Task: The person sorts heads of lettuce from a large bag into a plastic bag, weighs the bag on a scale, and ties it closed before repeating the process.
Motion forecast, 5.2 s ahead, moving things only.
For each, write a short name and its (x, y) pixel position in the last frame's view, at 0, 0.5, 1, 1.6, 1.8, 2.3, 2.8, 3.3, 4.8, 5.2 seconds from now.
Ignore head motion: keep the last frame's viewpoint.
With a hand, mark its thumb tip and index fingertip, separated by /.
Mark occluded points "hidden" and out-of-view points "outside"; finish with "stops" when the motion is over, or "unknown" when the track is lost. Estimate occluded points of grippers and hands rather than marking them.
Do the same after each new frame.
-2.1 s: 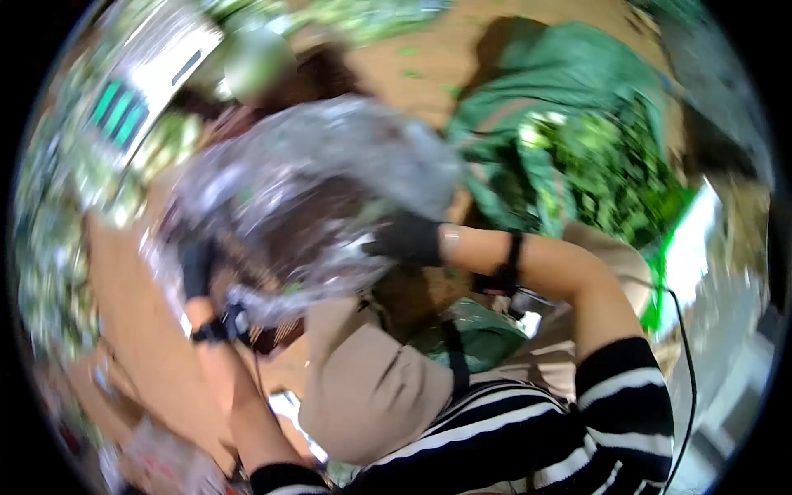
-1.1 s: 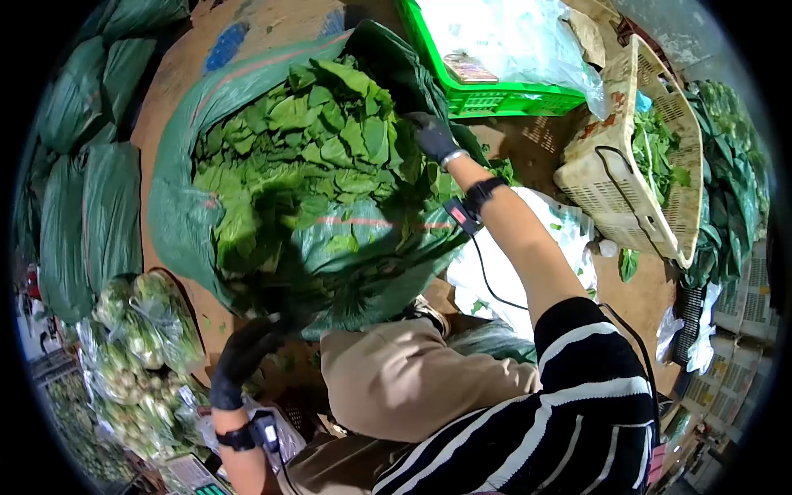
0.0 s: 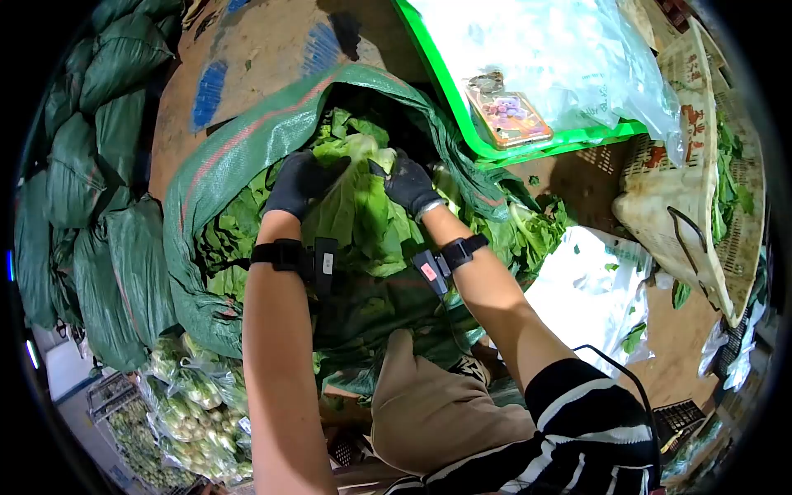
clear plastic bag: (290, 471) (290, 471) (290, 471) (290, 471) (290, 471) (290, 471) (290, 471) (290, 471) (290, 471) (327, 490)
bunch of lettuce heads: (359, 204) (358, 223) (341, 236) (346, 241) (333, 247) (335, 250) (349, 287) (297, 361) (327, 472) (323, 469)
left hand: (348, 166)/(335, 164) (363, 229)/(307, 201) (340, 262)/(287, 225) (312, 264)/(298, 230) (296, 264)/(285, 238) (291, 272)/(283, 249) (311, 321)/(283, 276) (290, 427)/(211, 386) (309, 469)/(285, 458) outside
right hand: (372, 170)/(396, 150) (387, 178)/(392, 145) (360, 196)/(371, 171) (347, 250)/(351, 170) (318, 241)/(328, 159) (316, 235)/(301, 188) (350, 254)/(333, 225) (327, 374)/(303, 330) (312, 482)/(290, 480) (317, 468)/(296, 471)

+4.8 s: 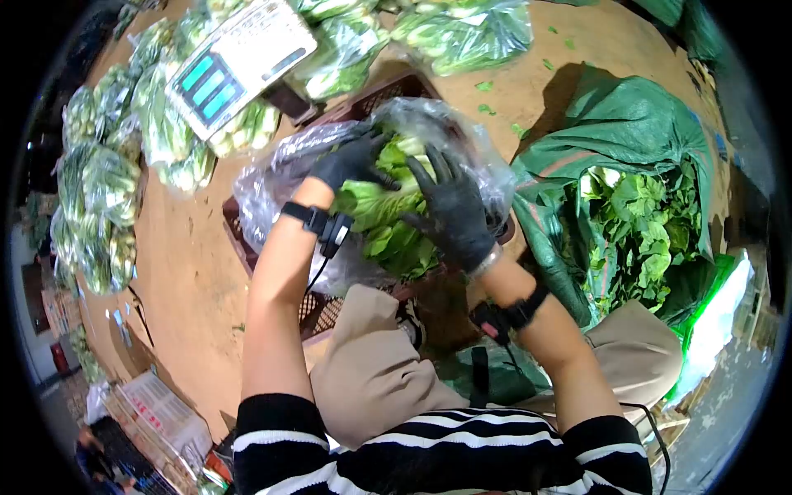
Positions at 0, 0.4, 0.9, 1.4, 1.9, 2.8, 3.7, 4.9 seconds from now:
clear plastic bag: (365, 198) (352, 214) (350, 213) (424, 184) (467, 173) stops
bunch of lettuce heads: (396, 210) (379, 195) (384, 189) (425, 181) (389, 178) stops
large green woven sack: (619, 198) (619, 198) (619, 198) (619, 198) (619, 198) (633, 222) (640, 226) (617, 149)
left hand: (398, 175)/(401, 122) (304, 299)/(309, 294) (334, 240)/(333, 229) (332, 238)/(331, 229) (286, 229)/(281, 221) (666, 277)/(673, 254) (664, 297)/(668, 267) (656, 280)/(664, 266)
right hand: (413, 198)/(415, 150) (408, 192)/(393, 148) (409, 202)/(394, 156) (424, 206)/(410, 164) (711, 373)/(713, 356) (651, 307)/(645, 309) (661, 312)/(664, 302) (668, 314)/(669, 300)

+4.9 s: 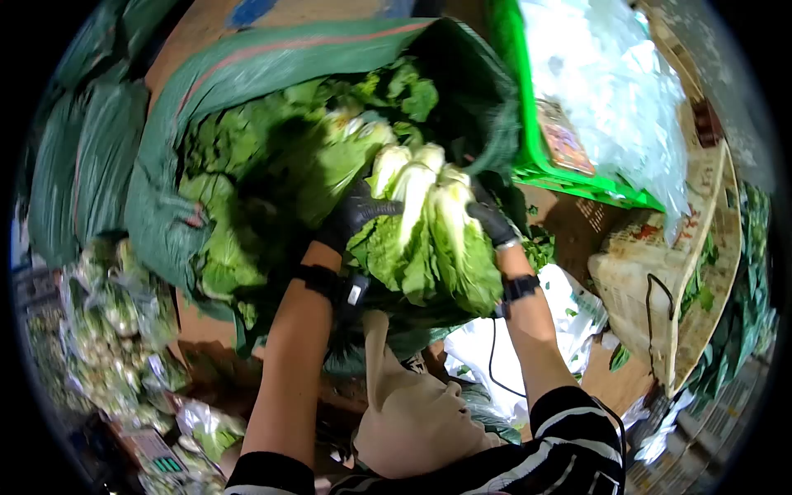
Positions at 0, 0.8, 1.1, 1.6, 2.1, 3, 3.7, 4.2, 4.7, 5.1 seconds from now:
clear plastic bag: (208, 428) (208, 428) (208, 428) (208, 428) (208, 428) outside (222, 436) (198, 410) stops
bunch of lettuce heads: (423, 229) outside outside (229, 479) outside (221, 491) (202, 479) outside stops
single lettuce head: hidden hidden hidden hidden hidden hidden hidden outside (533, 237) (580, 302)
left hand: (399, 209)/(393, 171) outside (240, 491)/(235, 478) (254, 463)/(251, 450) (254, 471)/(257, 464) outside (226, 429)/(201, 422) (214, 456)/(198, 451) (204, 490)/(192, 480) (236, 390)/(232, 359)
right hand: (475, 208)/(467, 171) outside/(142, 486) (213, 476)/(214, 466) (228, 468)/(226, 461) (245, 460)/(220, 462) (245, 456)/(223, 463) (164, 396)/(155, 383) (222, 467)/(195, 442) (506, 218)/(512, 220) (599, 297)/(588, 273)

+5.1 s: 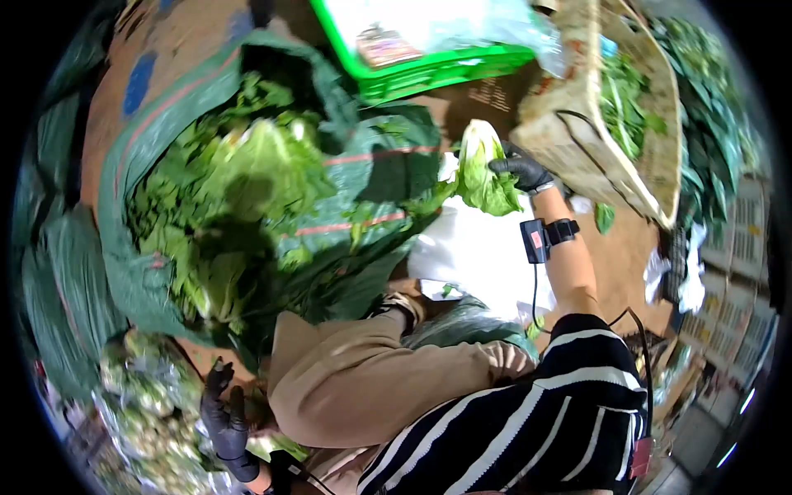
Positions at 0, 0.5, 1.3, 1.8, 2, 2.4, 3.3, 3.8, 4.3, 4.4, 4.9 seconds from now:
single lettuce head: (483, 171) (529, 114) (627, 114) (678, 255) (580, 332) (525, 344) (492, 400) (454, 371) (446, 399) (446, 406) (453, 404)
loose lettuce leaves: hidden hidden hidden hidden (770, 251) (683, 185) hidden hidden hidden hidden hidden
left hand: (229, 390)/(215, 366) (298, 453)/(277, 428) (275, 431)/(257, 411) (669, 339)/(716, 242) (591, 324)/(588, 268) (504, 302)/(487, 259) (449, 349)/(474, 313) (404, 351)/(390, 309) (383, 343)/(381, 314) (395, 359)/(401, 337) (472, 395)/(440, 330)
right hand: (487, 153)/(468, 142) (629, 107)/(609, 86) (671, 119)/(659, 114) unknown

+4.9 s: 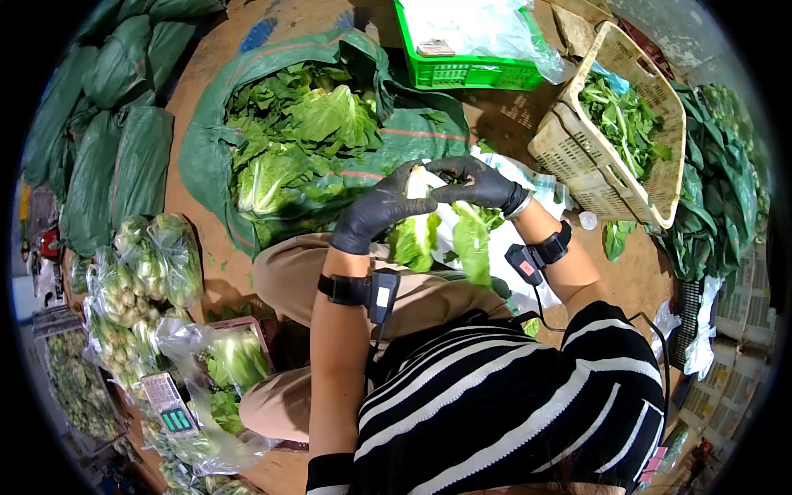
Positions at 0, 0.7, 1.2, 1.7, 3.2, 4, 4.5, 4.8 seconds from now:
single lettuce head: (418, 220) (362, 140) (369, 113) (349, 101) (369, 119) (373, 131) (412, 149) (402, 140)
bunch of lettuce heads: (334, 119) (334, 119) (342, 117) (334, 115) (346, 134) (347, 147) (381, 163) (372, 159)
left hand: (435, 210)/(426, 165) (334, 113)/(335, 108) (332, 97)/(322, 90) (339, 107)/(326, 98) (339, 94)/(332, 95) (341, 120)/(338, 111) (361, 139)/(363, 122) (360, 130)/(353, 113)
right hand: (442, 196)/(427, 173) (351, 114)/(342, 112) (374, 114)/(372, 102) (343, 97)/(359, 87) (362, 114)/(377, 114) (366, 129)/(385, 123) (406, 150)/(414, 142) (397, 130)/(406, 133)

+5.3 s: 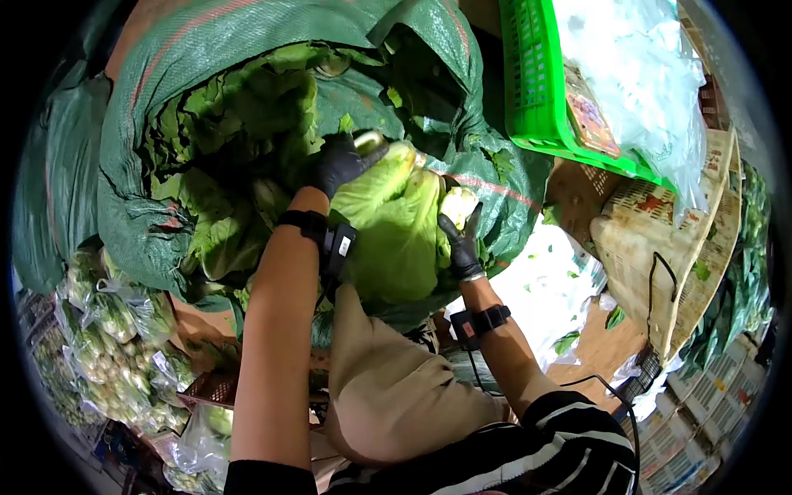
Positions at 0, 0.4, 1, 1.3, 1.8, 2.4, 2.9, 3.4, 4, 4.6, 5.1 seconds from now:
clear plastic bag: (204, 445) (204, 445) (204, 445) (204, 445) (204, 445) (204, 445) (204, 445) (204, 445) (204, 445) (247, 437) (249, 478)
bunch of lettuce heads: (396, 223) (398, 238) (398, 230) (402, 229) (410, 232) (344, 277) outside (247, 471) (246, 440) (241, 449) (241, 451)
left hand: (385, 156)/(354, 151) (379, 192)/(361, 160) (361, 185)/(343, 164) (369, 189)/(355, 162) (377, 213)/(368, 185) (245, 427)/(165, 344) outside (209, 486)/(203, 472) (231, 471)/(201, 458) (250, 451)/(225, 447) (246, 449)/(224, 449)
right hand: (445, 221)/(480, 205) (447, 230)/(465, 210) (467, 207)/(453, 195) (451, 220)/(460, 198) (466, 230)/(454, 222) (476, 225)/(469, 192) outside (265, 449)/(248, 445) (258, 430)/(239, 420) (200, 452)/(197, 441) outside

